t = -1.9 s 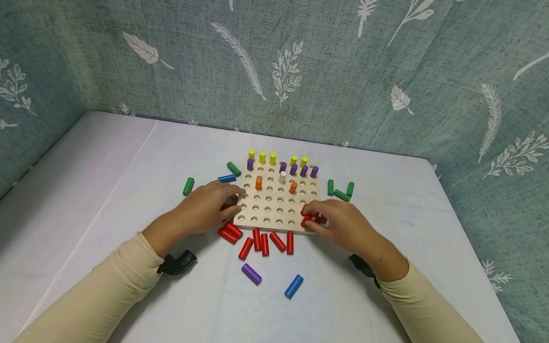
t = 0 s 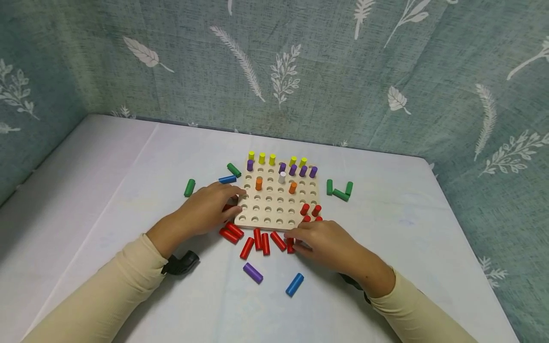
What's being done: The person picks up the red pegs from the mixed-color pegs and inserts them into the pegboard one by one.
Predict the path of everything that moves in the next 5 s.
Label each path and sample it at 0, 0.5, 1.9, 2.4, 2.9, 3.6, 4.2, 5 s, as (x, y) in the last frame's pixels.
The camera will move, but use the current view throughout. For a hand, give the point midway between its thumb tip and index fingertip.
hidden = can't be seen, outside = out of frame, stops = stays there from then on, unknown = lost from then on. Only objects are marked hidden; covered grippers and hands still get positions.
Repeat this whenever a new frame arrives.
red peg: (290, 245) (289, 246) (288, 245) (292, 233) (296, 215) (304, 206) (306, 201) (303, 201)
right hand: (281, 244) (282, 246) (280, 249) (283, 237) (288, 219) (292, 207) (294, 202) (293, 201)

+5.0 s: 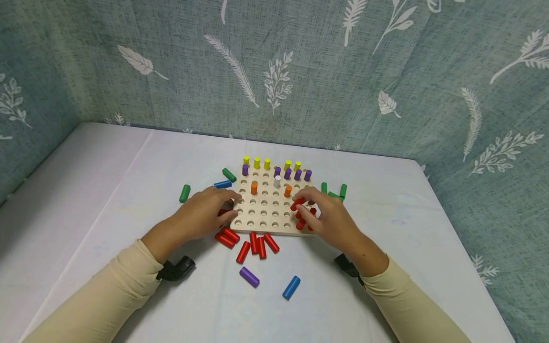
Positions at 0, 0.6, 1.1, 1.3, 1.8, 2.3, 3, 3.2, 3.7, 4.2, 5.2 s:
red peg: (298, 204) (293, 208) (292, 212) stops
left hand: (233, 208) (233, 208) (233, 208) (233, 208) (232, 208) (233, 208) (233, 208) (233, 208) (233, 209) (233, 208) (221, 210)
right hand: (288, 204) (286, 208) (284, 214) (283, 214) (283, 213) (283, 214) (283, 215) (284, 215) (290, 207) (292, 216) (292, 217)

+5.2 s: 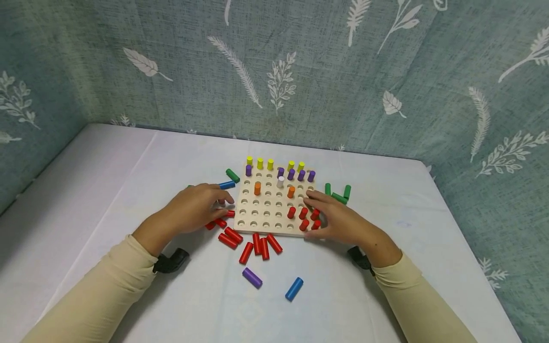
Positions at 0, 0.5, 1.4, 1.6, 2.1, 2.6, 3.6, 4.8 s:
red peg: (227, 214) (229, 212) (227, 208) (229, 205) (232, 197) (252, 201) (280, 214) (289, 222)
left hand: (224, 210) (223, 214) (223, 211) (225, 208) (232, 199) (251, 204) (276, 213) (284, 224)

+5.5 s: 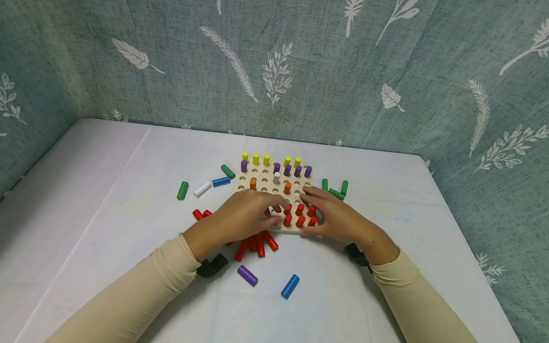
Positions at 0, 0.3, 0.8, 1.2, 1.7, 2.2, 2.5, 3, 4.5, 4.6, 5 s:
red peg: (270, 241) (270, 241) (270, 241) (272, 243) (275, 241) (275, 241) (276, 240) (279, 230) (273, 202) stops
left hand: (277, 217) (272, 222) (269, 235) (268, 240) (269, 242) (270, 243) (271, 242) (272, 233) (272, 202) stops

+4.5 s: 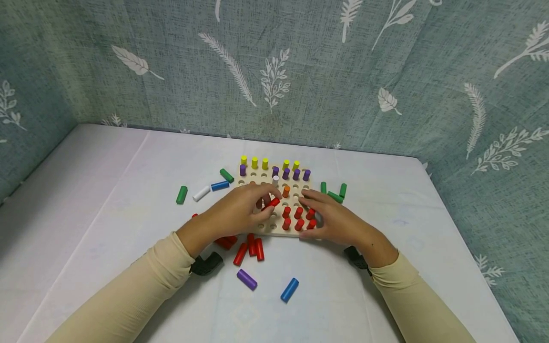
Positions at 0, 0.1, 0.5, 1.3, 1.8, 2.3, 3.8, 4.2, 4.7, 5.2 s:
left hand: (271, 205) (271, 206) (271, 208) (268, 212) (268, 212) (269, 212) (270, 212) (264, 209) (232, 215) (212, 218)

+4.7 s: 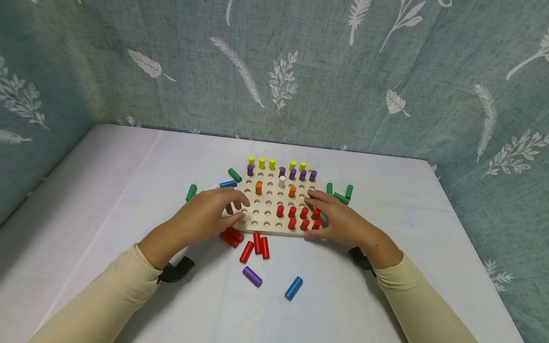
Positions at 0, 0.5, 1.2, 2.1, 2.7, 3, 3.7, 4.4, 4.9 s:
red peg: (216, 215) (216, 215) (219, 218) (222, 216) (229, 212) (236, 211) (266, 213) (274, 218) (275, 222)
left hand: (240, 213) (220, 216) (219, 224) (221, 223) (230, 217) (238, 215) (263, 216) (268, 223) (270, 223)

